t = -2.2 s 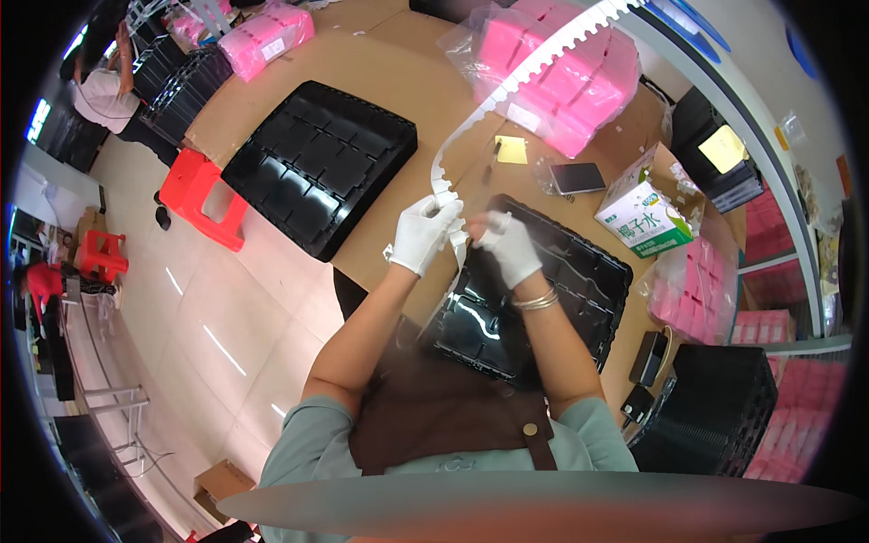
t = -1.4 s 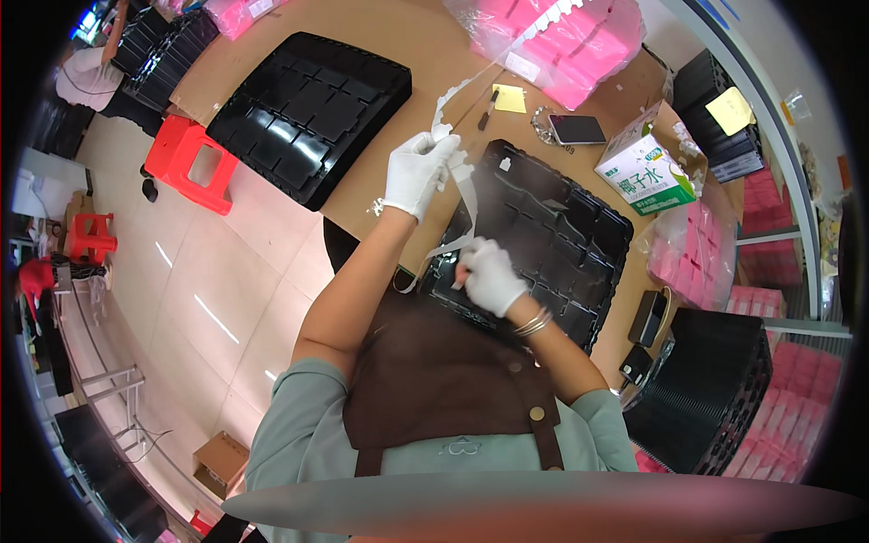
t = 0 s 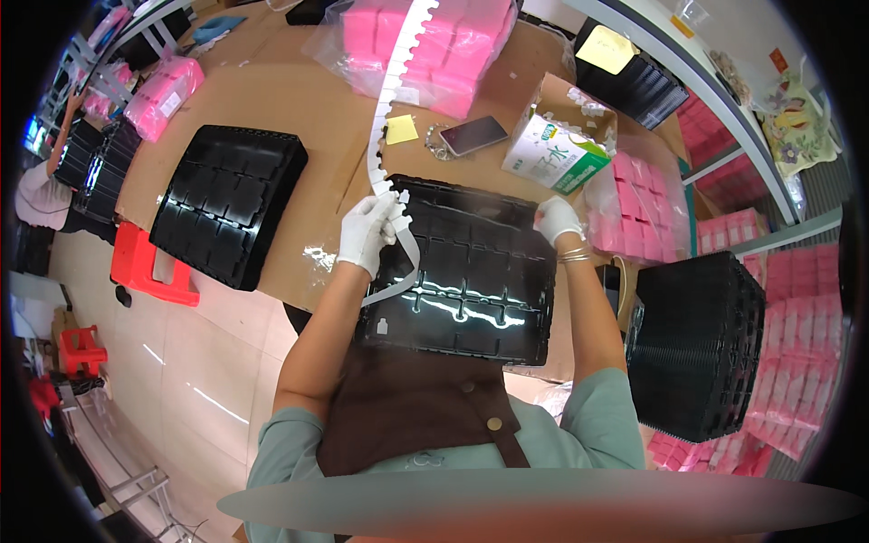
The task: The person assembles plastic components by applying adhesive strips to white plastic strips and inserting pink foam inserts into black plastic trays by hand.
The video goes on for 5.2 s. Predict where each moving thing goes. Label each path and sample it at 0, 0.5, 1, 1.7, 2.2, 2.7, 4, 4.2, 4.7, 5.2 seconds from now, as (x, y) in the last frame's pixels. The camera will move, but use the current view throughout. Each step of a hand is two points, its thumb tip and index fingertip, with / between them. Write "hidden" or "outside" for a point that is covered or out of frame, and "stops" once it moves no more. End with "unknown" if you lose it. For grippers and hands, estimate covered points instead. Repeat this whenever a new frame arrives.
white adhesive tab strip: (387, 95) (394, 104) (405, 125) (386, 134) (380, 133) (368, 135) (356, 157) (352, 157) (354, 157) (354, 144)
left hand: (391, 194)/(392, 206) (413, 207)/(414, 216) (415, 215)/(417, 225) (395, 210)/(397, 220) (386, 213)/(387, 220) (373, 208)/(377, 217) (347, 219)/(352, 221) (342, 218)/(347, 220) stops
right hand: (541, 221)/(541, 218) (436, 233)/(439, 224) (432, 248)/(438, 242) (529, 339)/(531, 335) (534, 334)/(534, 335) (536, 338)/(532, 335) (537, 337)/(537, 335) (543, 348)/(538, 343) (539, 345)/(537, 338) (549, 257)/(546, 254)

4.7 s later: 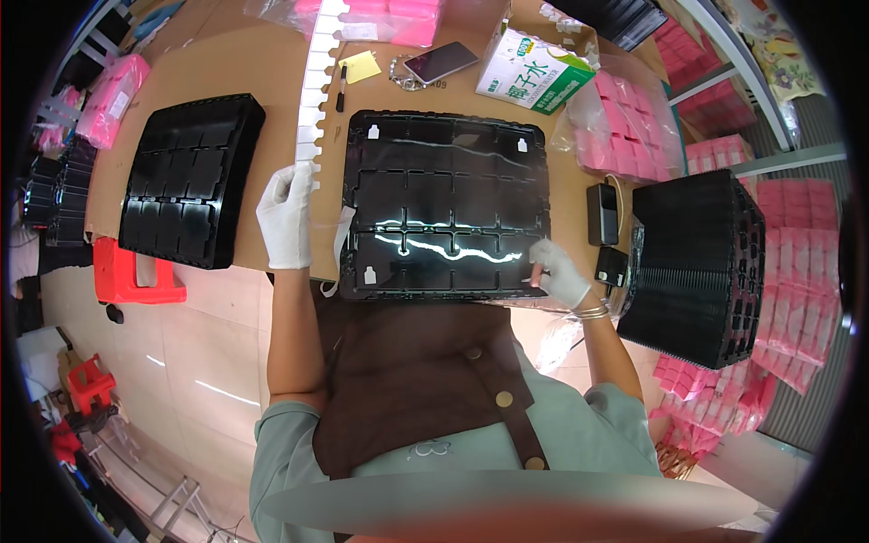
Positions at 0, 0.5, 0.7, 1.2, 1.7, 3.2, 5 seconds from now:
white adhesive tab strip: (311, 95) (310, 82) (318, 70) (321, 71) (323, 77) (310, 68) (353, 35)
left hand: (306, 167)/(311, 168) (300, 165)/(309, 169) (298, 168)/(308, 172) (302, 169)/(312, 172) (304, 165)/(313, 167) (312, 269)/(290, 255) (367, 248)/(354, 232)
right hand: (540, 274)/(538, 268) (539, 180)/(535, 177) (532, 142)/(528, 141) (531, 143)/(528, 144) (534, 142)/(532, 138) (392, 128)/(395, 126) (393, 256)/(387, 257)

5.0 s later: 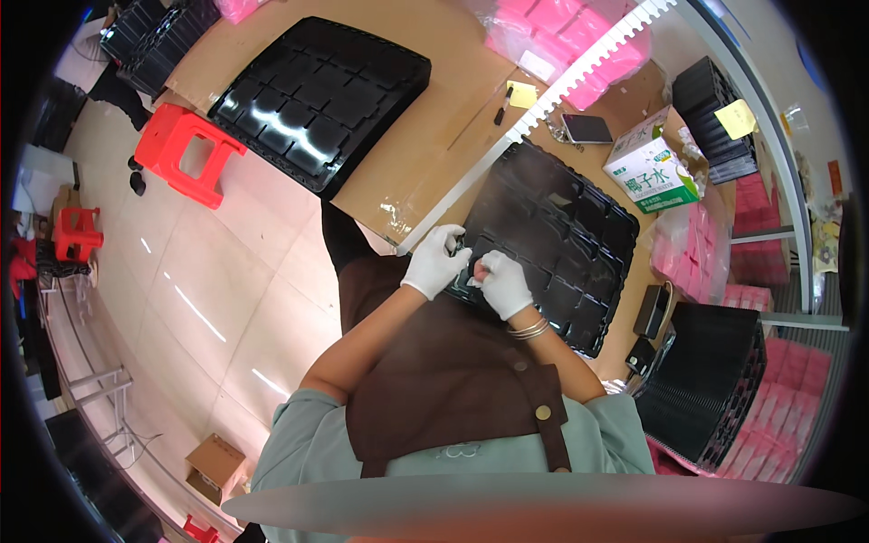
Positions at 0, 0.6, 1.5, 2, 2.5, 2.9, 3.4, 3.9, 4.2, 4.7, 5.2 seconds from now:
pink foam insert sheet: hidden hidden hidden hidden (701, 251) (647, 248) (597, 264) (579, 248) (603, 253) (560, 244) (547, 243)
left hand: (467, 254)/(460, 234) (471, 248)/(467, 225) (482, 233)/(485, 221) (471, 230)/(474, 219) (528, 211)/(538, 214) (607, 228)/(603, 232) (587, 247)/(579, 240) (565, 210)/(562, 209) (543, 211)/(543, 203) (521, 193)/(512, 181) (498, 212)/(489, 178)
right hand: (487, 271)/(481, 270) (691, 152)/(689, 147) (716, 205)/(711, 202) (692, 231)/(692, 228) (705, 255)/(701, 255) (604, 269)/(604, 267) (654, 284)/(654, 284) (636, 280)/(632, 278) (682, 289)/(675, 284) (637, 234)/(634, 238) (624, 232)/(627, 232)

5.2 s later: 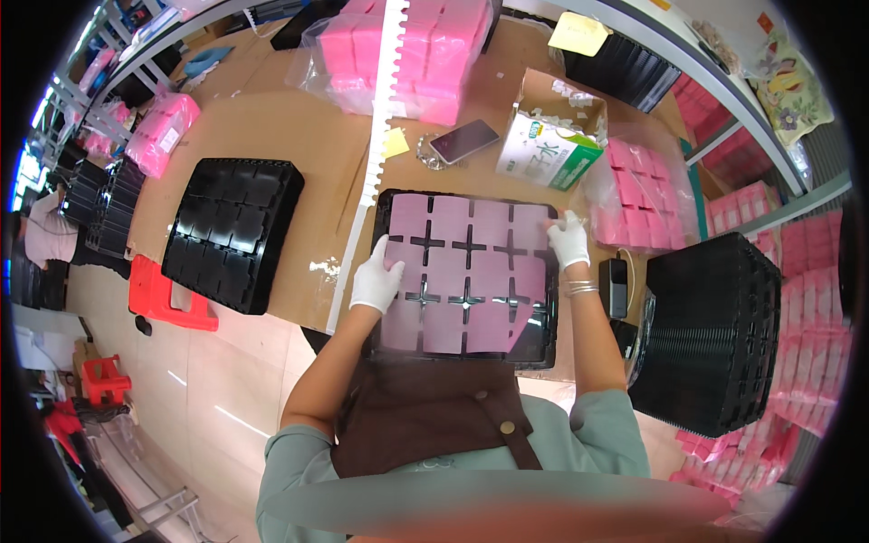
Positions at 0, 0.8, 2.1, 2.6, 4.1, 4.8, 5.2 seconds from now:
left hand: (401, 267)/(384, 239) (395, 266)/(381, 239) (398, 264)/(385, 239) (398, 265)/(384, 239) (394, 315)/(383, 327) (459, 258)/(451, 227) (430, 242)/(414, 211)
right hand: (550, 222)/(556, 219) (522, 312)/(523, 306) (538, 254)/(536, 256) (541, 290)/(547, 287) (507, 281)/(514, 258) (490, 266)/(510, 229) (505, 254)/(533, 220)

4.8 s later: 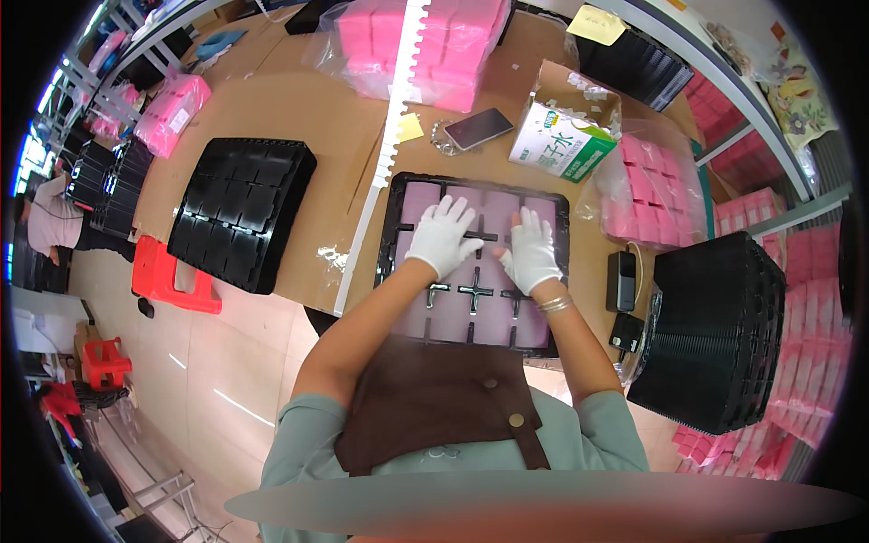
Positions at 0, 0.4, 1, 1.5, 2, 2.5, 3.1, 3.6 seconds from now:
black plastic tray: (475, 262) (475, 262) (475, 262) (475, 262) (473, 264) (476, 258) (257, 185) (217, 199)
pink foam insert sheet: (475, 262) (475, 260) (474, 263) (474, 263) (473, 264) (476, 258) (248, 189) hidden
left hand: (472, 243)/(465, 211) (443, 225)/(428, 194) (422, 230)/(409, 202) (382, 336)/(396, 323) (396, 328)/(376, 293) (401, 326)/(369, 276) (176, 338)/(176, 321) (250, 242)/(245, 235)
right hand: (501, 252)/(523, 217) (517, 241)/(545, 209) (530, 253)/(552, 221) (542, 354)/(539, 333) (572, 328)/(574, 320) (541, 333)/(569, 304) (531, 307)/(566, 251) (457, 326)/(454, 308)

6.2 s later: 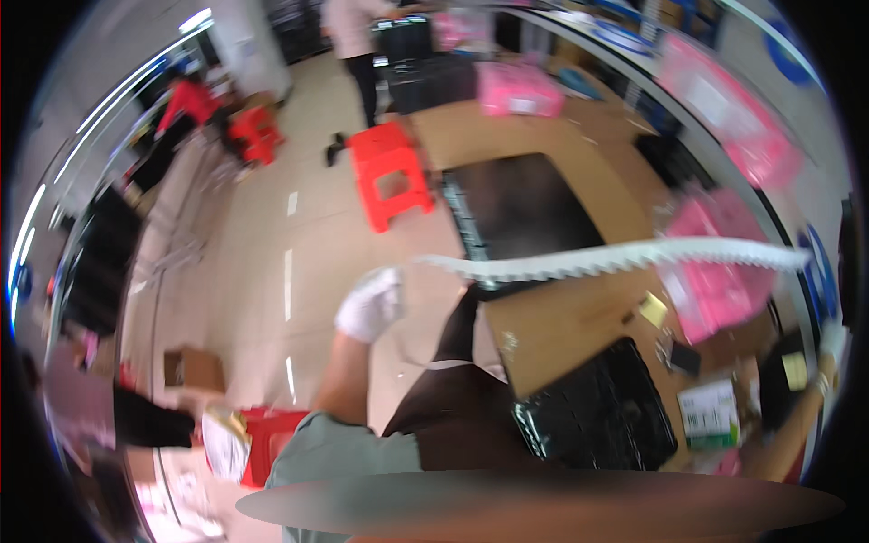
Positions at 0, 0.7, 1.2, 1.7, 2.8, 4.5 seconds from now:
white adhesive tab strip: (618, 255) (634, 205) (708, 327) (684, 280) (667, 299) (662, 308)
small white adhesive tab: hidden hidden hidden (580, 369) (621, 351) (621, 351)
small white adhesive tab: hidden hidden hidden hidden (552, 370) (547, 412)
left hand: (386, 276)/(391, 278) (291, 251)/(297, 242) (589, 322)/(593, 323) (580, 332)/(587, 335) (551, 349)/(552, 349) (576, 359)/(581, 363)
right hand: (827, 297)/(831, 281) (824, 297)/(828, 279) (585, 366)/(581, 364) (589, 382)/(591, 381) (557, 374)/(557, 373) (572, 401)/(575, 399)

